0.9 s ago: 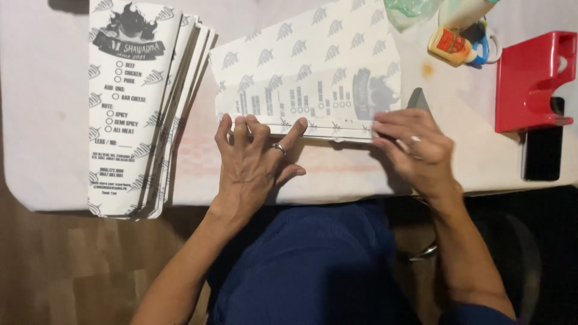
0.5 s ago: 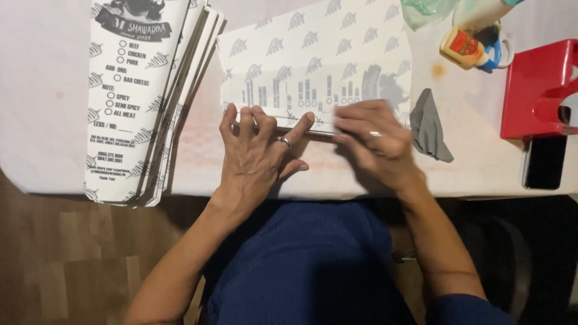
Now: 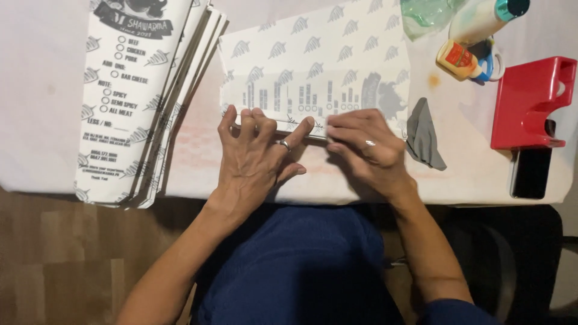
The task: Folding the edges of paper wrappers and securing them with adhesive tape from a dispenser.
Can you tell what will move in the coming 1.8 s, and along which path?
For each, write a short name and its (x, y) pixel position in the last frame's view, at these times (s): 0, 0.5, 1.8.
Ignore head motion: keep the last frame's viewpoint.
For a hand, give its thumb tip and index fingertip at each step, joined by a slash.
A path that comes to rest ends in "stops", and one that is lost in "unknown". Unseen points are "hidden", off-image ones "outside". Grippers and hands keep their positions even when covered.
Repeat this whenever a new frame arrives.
left hand: (301, 170)/(309, 119) (304, 169)/(308, 118) (305, 131)/(302, 114)

